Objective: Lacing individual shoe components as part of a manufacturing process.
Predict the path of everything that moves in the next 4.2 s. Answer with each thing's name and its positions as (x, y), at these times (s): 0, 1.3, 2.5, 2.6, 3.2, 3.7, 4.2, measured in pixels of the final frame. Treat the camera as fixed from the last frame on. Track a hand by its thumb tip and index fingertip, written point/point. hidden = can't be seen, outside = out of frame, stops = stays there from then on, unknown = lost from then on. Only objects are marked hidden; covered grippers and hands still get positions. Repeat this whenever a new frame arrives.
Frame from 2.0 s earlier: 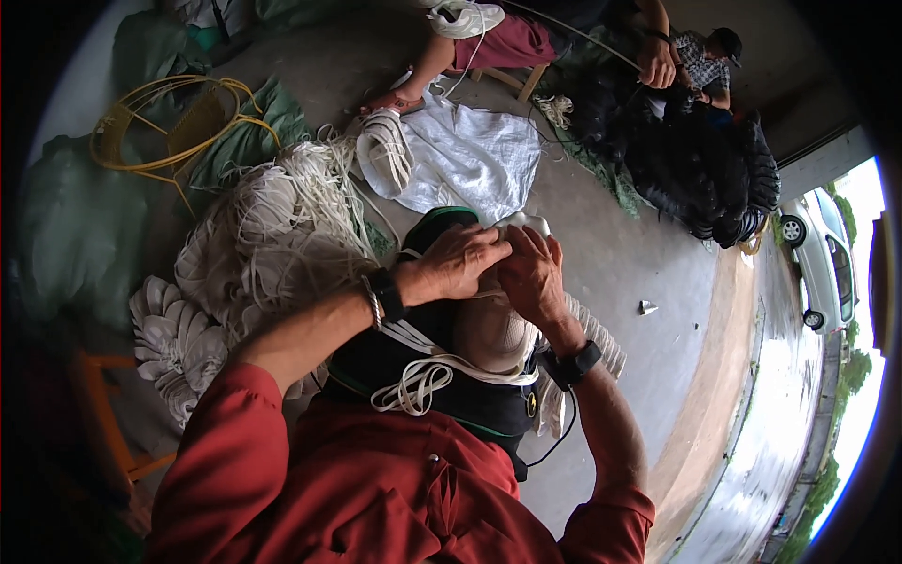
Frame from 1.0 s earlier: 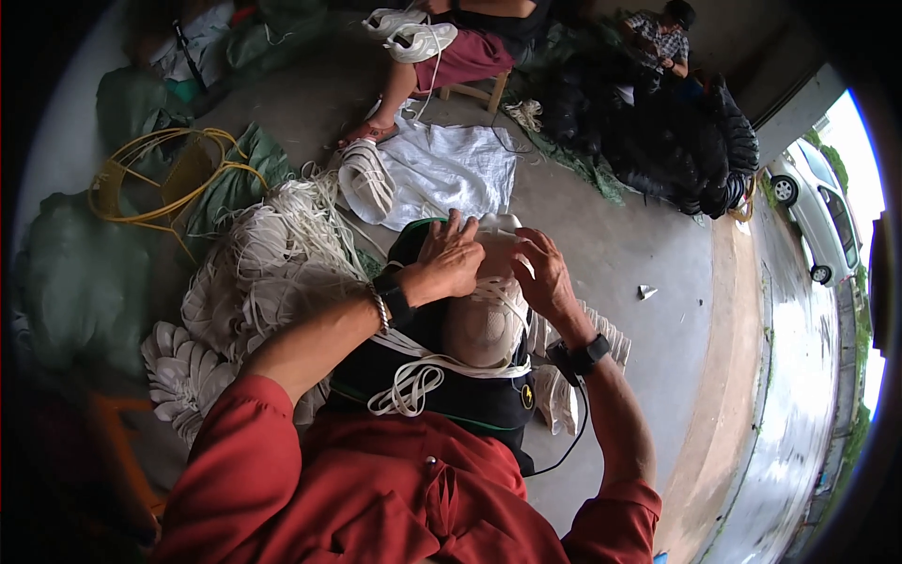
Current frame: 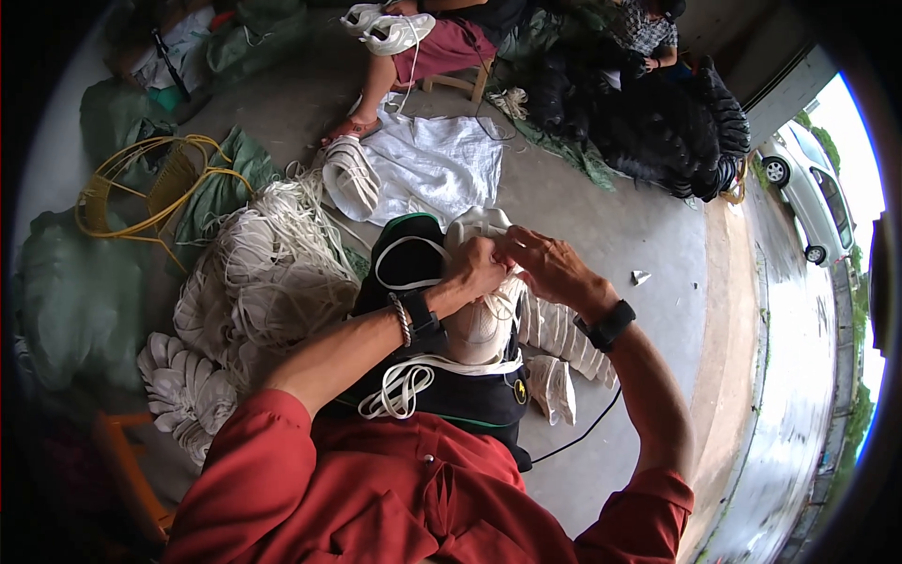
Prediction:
white sneaker upper: (485, 299) (480, 290) (475, 290) (476, 290) (476, 290) (493, 276) (479, 291)
flat white shoelace: (499, 292) (485, 280) (465, 271) (451, 275) (440, 279) (462, 269) (482, 281)
left hand: (509, 267)/(504, 271) (467, 247)/(465, 245) (447, 258)/(443, 253) (420, 255)/(418, 248) (402, 296)/(417, 293) (445, 331)/(455, 324) (463, 240)/(462, 235)
right hand: (524, 269)/(507, 251) (507, 254)/(502, 245) (482, 261)/(478, 252) (474, 263)/(472, 254) (472, 265)/(473, 257) (377, 281)/(367, 267) (501, 245)/(497, 233)

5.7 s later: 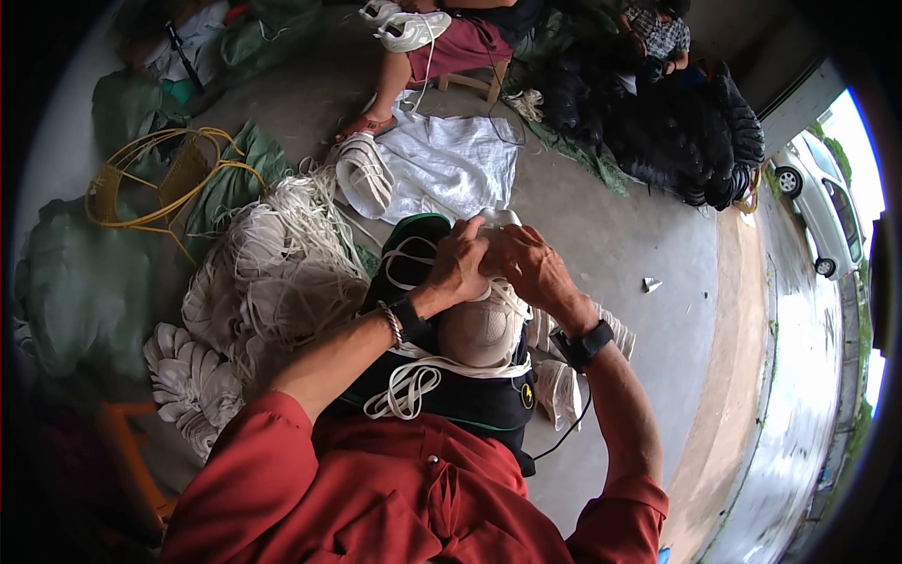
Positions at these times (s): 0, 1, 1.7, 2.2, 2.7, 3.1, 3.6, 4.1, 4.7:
flat white shoelace: (496, 289) (499, 267) (498, 276) (489, 281) (492, 280) (491, 279) (490, 276) (497, 276) (508, 294)
left hand: (483, 266)/(486, 252) (362, 235)/(363, 231) (480, 274)/(477, 264) (474, 267)/(475, 262) (477, 271)/(476, 260) (474, 267)/(472, 260) (454, 268)/(465, 253) (454, 264)/(474, 250) (495, 273)/(499, 269)
right hand: (509, 265)/(498, 249) (712, 264)/(709, 261) (530, 277)/(526, 270) (512, 280)/(510, 277) (513, 279)/(513, 276) (513, 275)/(513, 274) (525, 266)/(520, 259) (552, 262)/(548, 258) (519, 277)/(520, 271)

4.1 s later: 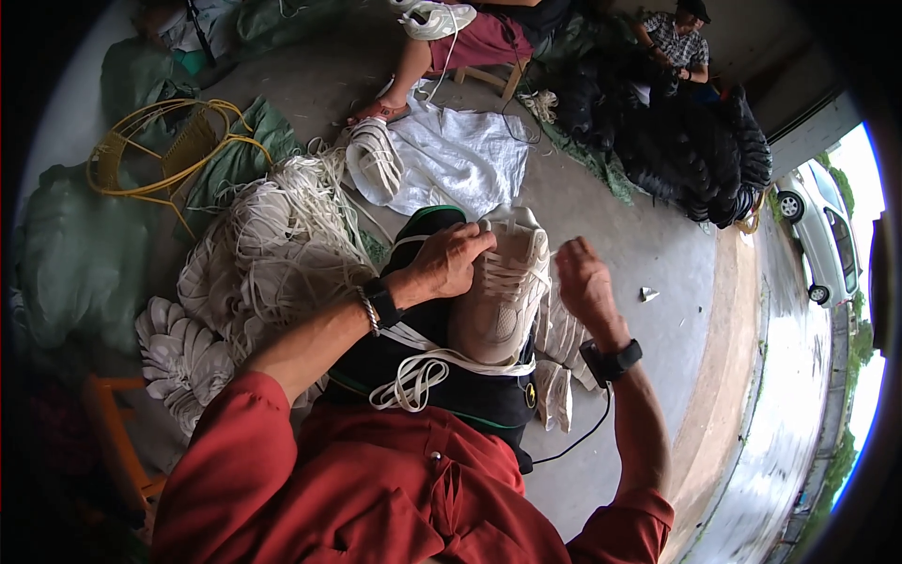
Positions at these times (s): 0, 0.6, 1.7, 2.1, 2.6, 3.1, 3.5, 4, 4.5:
flat white shoelace: (510, 274) (519, 292) (506, 269) (504, 265) (500, 267) (504, 272) (505, 272) (498, 283) (466, 274)
left hand: (468, 259)/(490, 246) (509, 271)/(512, 267) (447, 237)/(443, 252) (425, 219)/(431, 233) (236, 247)/(234, 248) (290, 235)/(293, 238) (472, 251)/(471, 254) (478, 253)/(469, 253) (469, 246)/(479, 239)
right hand: (564, 264)/(561, 261) (531, 276)/(532, 271) (562, 271)/(555, 261) (745, 325)/(751, 314) (580, 284)/(574, 283) (539, 261)/(544, 266) (547, 249)/(550, 246) (495, 251)/(494, 242) (486, 255)/(485, 249)

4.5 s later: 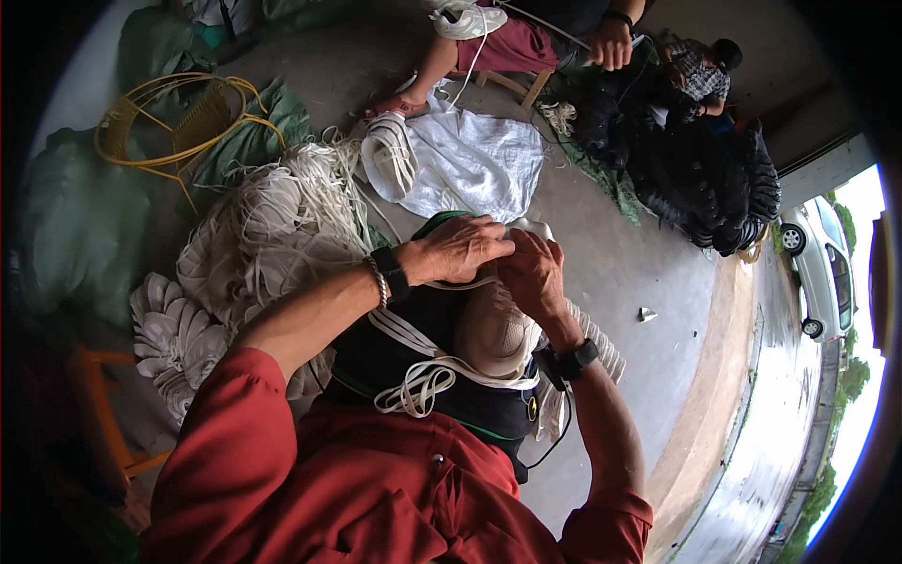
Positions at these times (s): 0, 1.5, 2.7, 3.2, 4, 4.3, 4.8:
white sneaker upper: (502, 306) (519, 291) (512, 299) stops
flat white shoelace: (482, 283) (523, 288) (511, 270) (522, 271) stops
left hand: (487, 257)/(498, 250) (570, 381)/(566, 378) (414, 203)/(413, 205) (443, 190)/(450, 197) (434, 255)/(435, 246) (486, 282)/(483, 279) (489, 241)/(489, 244)
right hand: (504, 266)/(503, 260) (560, 277)/(543, 257) (531, 261)/(529, 253) (659, 242)/(644, 244) (645, 244)/(632, 241) (662, 254)/(654, 250) (716, 286)/(707, 285)

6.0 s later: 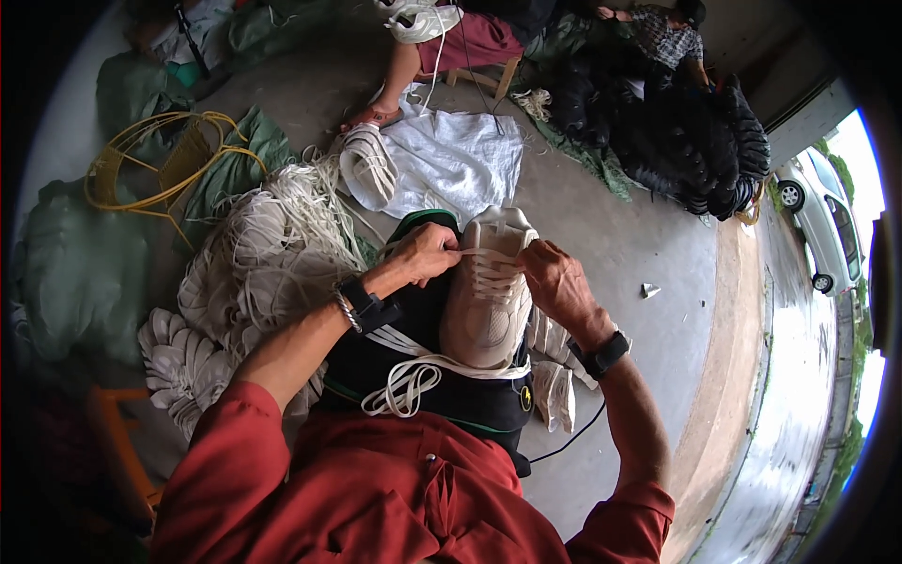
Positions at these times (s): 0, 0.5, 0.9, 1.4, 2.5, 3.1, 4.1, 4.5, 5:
flat white shoelace: (495, 265) (497, 262) (495, 264) (506, 274) (497, 273) (496, 272) (508, 284) (509, 290) (493, 259)
left hand: (460, 255)/(451, 258) (439, 236)/(433, 241) (453, 216)/(461, 208) (463, 250)/(459, 257) (461, 248)/(480, 231) (460, 248)/(468, 236) (520, 251)/(514, 250) (515, 264)/(517, 257) (403, 217)/(399, 219)
right hand: (531, 268)/(527, 262) (529, 266)/(531, 262) (660, 255)/(650, 248) (709, 346)/(704, 335) (537, 263)/(529, 275) (524, 256)/(520, 235) (528, 264)/(526, 256) (533, 265)/(536, 262) (516, 227)/(510, 212)

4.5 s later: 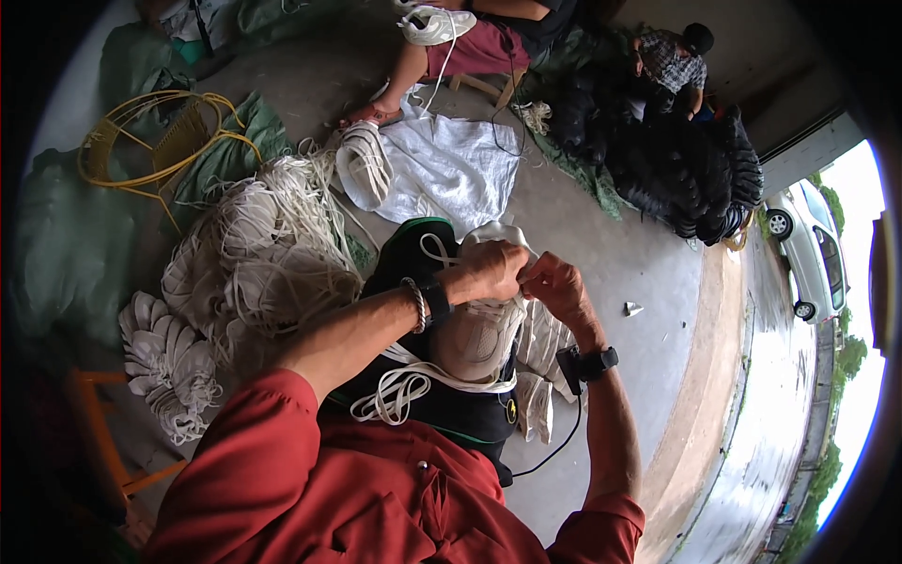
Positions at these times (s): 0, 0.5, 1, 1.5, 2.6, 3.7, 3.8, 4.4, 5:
flat white shoelace: (502, 303) (491, 272) (497, 270) (497, 269) (492, 276) (497, 274) (496, 274) (499, 291) (495, 294)
left hand: (510, 278)/(512, 271) (403, 223)/(400, 224) (430, 205)/(434, 213) (357, 193)/(361, 197) (461, 253)/(457, 254) (466, 219)/(464, 212) (466, 218)/(465, 212) (508, 253)/(508, 257) (510, 258)/(515, 255)
right hand: (527, 280)/(531, 277) (517, 244)/(513, 228) (594, 229)/(577, 230) (569, 228)/(552, 229) (520, 241)/(517, 235) (578, 240)/(583, 241) (586, 247)/(590, 246) (536, 276)/(527, 278) (524, 269)/(529, 272)

